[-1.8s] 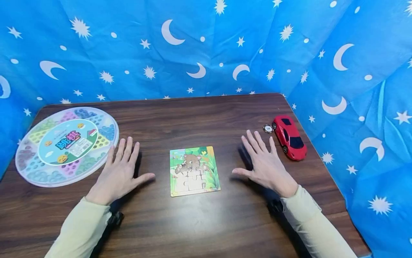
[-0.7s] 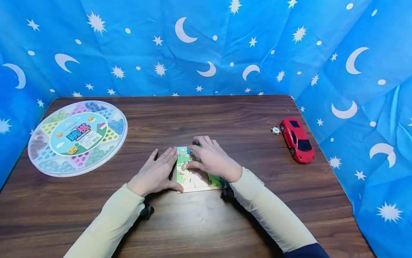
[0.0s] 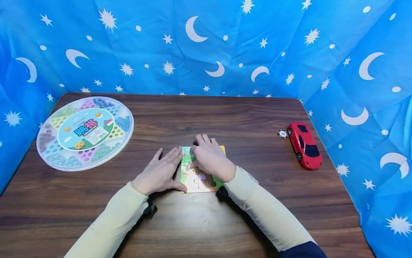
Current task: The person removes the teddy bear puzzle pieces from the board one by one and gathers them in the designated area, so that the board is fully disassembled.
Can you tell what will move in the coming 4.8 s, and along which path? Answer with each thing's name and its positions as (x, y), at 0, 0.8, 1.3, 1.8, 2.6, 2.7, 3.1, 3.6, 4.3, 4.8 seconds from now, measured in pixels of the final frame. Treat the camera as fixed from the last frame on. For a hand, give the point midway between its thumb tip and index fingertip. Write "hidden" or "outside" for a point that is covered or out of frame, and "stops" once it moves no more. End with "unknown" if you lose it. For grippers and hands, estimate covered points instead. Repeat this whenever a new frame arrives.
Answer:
green and blue corner puzzle piece: (192, 155) (192, 155) (193, 155) (194, 153) (194, 152) (194, 152) (192, 155) (247, 152) (244, 154) (244, 155)
right hand: (193, 160) (194, 159) (193, 158) (192, 157) (192, 157) (191, 156) (197, 151) (250, 147) (247, 150) (246, 151)

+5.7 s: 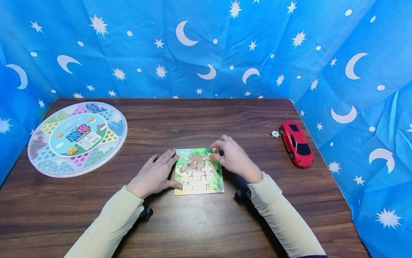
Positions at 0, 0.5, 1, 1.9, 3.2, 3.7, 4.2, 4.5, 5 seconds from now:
green and brown bear-head puzzle piece: (198, 157) (198, 157) (197, 156) (199, 154) (255, 149) (254, 153) stops
right hand: (213, 152) (200, 159) (200, 159) (204, 156) (260, 145) (261, 150) stops

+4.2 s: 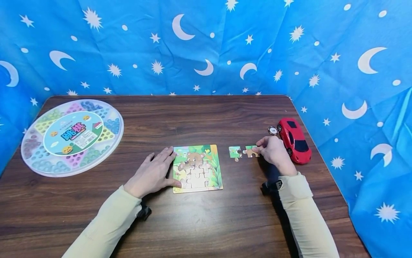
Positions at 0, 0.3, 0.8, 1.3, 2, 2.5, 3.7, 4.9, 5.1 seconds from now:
green and yellow corner puzzle piece: (208, 154) (208, 154) (208, 154) (208, 154) (208, 154) (208, 152) (209, 151) (269, 149) (268, 149)
right hand: (259, 148) (259, 148) (259, 148) (255, 144) (210, 154) (210, 155) (211, 152) (274, 145) (273, 145)

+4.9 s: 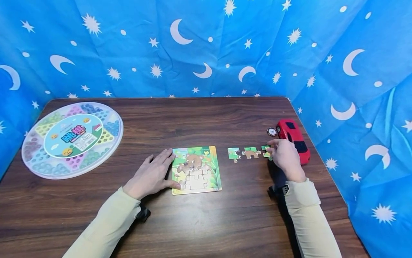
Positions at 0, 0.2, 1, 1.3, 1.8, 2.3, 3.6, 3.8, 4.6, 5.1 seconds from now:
right hand: (273, 147) (271, 147) (270, 146) (269, 147) (268, 148) (246, 142) (185, 168) (187, 169) (187, 170) (198, 164)

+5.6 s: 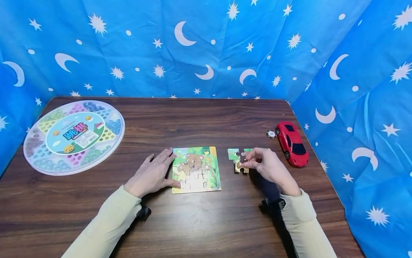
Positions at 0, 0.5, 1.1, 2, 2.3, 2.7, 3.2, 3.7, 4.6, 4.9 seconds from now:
brown bear-body puzzle piece: (195, 169) (195, 169) (195, 169) (195, 169) (195, 169) (195, 169) (197, 167) (198, 166) (214, 164) (256, 168)
right hand: (247, 162) (245, 167) (243, 167) (232, 163) (210, 166) (196, 165) (196, 164) (197, 164) (218, 157) (256, 159)

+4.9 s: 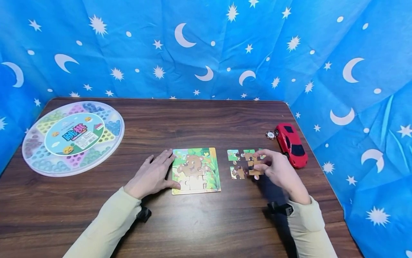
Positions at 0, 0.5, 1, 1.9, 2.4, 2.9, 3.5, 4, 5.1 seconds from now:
green leafy edge puzzle piece: (208, 168) (208, 168) (208, 168) (208, 168) (208, 168) (208, 168) (206, 167) (206, 166) (275, 167)
right hand: (255, 161) (259, 168) (258, 167) (259, 168) (232, 162) (208, 170) (209, 168) (208, 167) (278, 162)

